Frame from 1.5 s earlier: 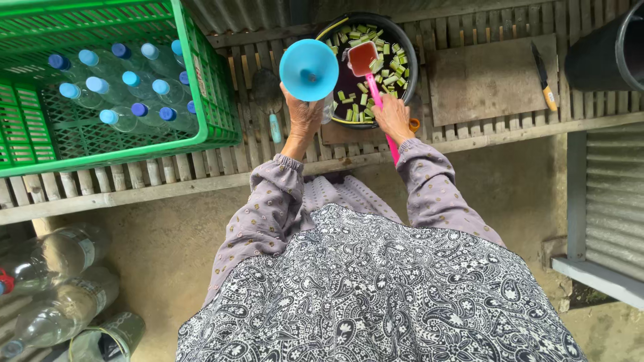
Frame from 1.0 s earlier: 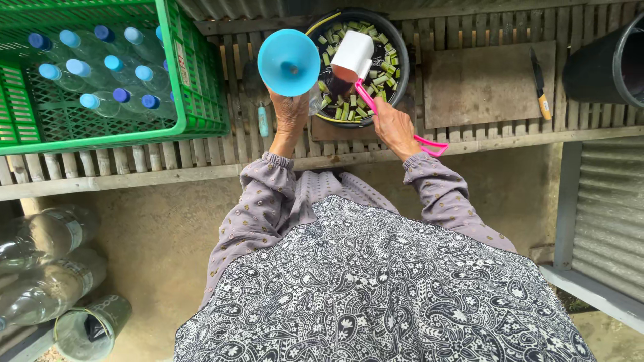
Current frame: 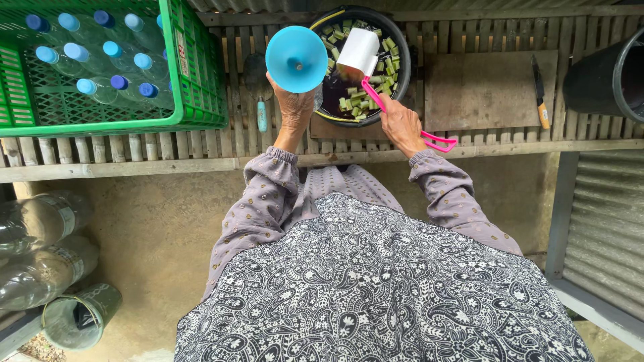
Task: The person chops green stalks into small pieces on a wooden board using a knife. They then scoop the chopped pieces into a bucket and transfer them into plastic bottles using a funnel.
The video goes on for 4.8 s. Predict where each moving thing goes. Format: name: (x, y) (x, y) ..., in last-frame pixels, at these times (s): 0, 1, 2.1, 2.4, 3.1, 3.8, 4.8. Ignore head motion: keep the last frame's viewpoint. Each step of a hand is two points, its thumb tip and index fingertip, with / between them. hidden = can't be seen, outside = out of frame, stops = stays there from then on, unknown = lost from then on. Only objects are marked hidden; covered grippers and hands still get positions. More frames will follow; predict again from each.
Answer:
blue plastic funnel: (297, 60) (301, 57) (318, 37) stops
white scoop with pink handle: (361, 65) (367, 63) outside (342, 8) (340, 16) stops
left hand: (311, 68)/(288, 59) (320, 73)/(306, 63) (332, 60)/(319, 50) (333, 57)/(318, 45) stops
right hand: (383, 112)/(381, 97) (382, 104)/(382, 91) (398, 88)/(394, 56) (387, 99)/(387, 64) (383, 103)/(387, 65) stops

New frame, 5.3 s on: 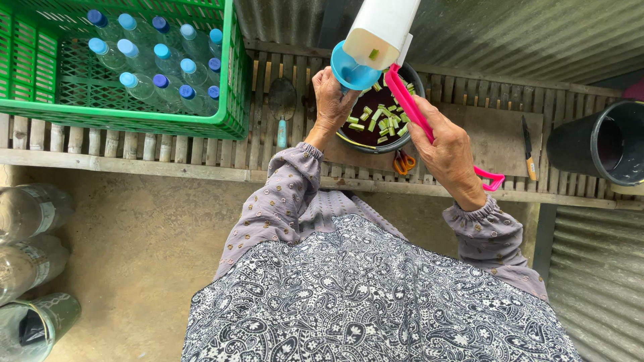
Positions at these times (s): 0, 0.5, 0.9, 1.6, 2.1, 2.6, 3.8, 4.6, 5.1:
white scoop with pink handle: (385, 48) (386, 50) (385, 51) (384, 53) (382, 54) (410, 67) (424, 55) (382, 47) (383, 41)
right hand: (409, 126)/(415, 96) (409, 127)/(416, 98) (410, 127)/(415, 98) (409, 127)/(412, 99) (407, 129)/(409, 103) (420, 122)/(422, 104) (443, 117)/(439, 97) (413, 118)/(413, 89) (413, 115)/(416, 84)

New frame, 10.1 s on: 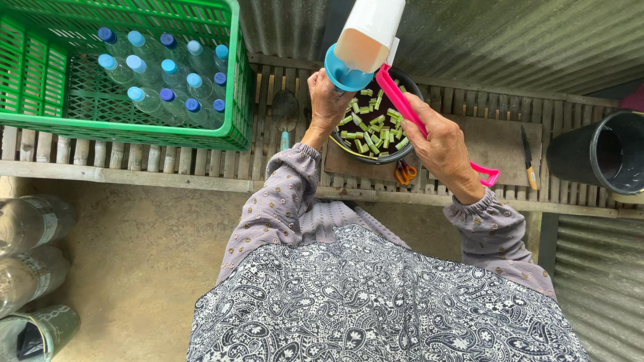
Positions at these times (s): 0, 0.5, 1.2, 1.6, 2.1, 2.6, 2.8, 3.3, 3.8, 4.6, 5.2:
white scoop with pink handle: (376, 50) (376, 51) (378, 51) (379, 51) (378, 51) (377, 51) (376, 51) (374, 53) (396, 79) (394, 101) (408, 55)
right hand: (403, 122)/(406, 93) (402, 122)/(406, 93) (403, 123)/(408, 93) (404, 124)/(408, 93) (403, 124)/(406, 95) (403, 125)/(407, 95) (402, 126)/(407, 96) (402, 127)/(404, 97) (409, 123)/(411, 104) (404, 131)/(403, 120) (434, 117)/(428, 97)

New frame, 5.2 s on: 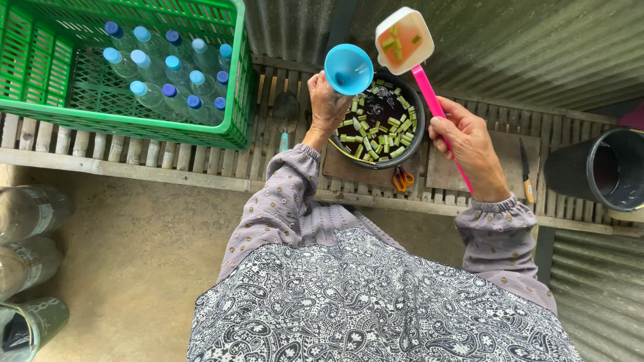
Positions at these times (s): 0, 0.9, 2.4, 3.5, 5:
white scoop with pink handle: (412, 58) (381, 51) stops
right hand: (435, 120)/(430, 100) (408, 118)/(409, 92) stops

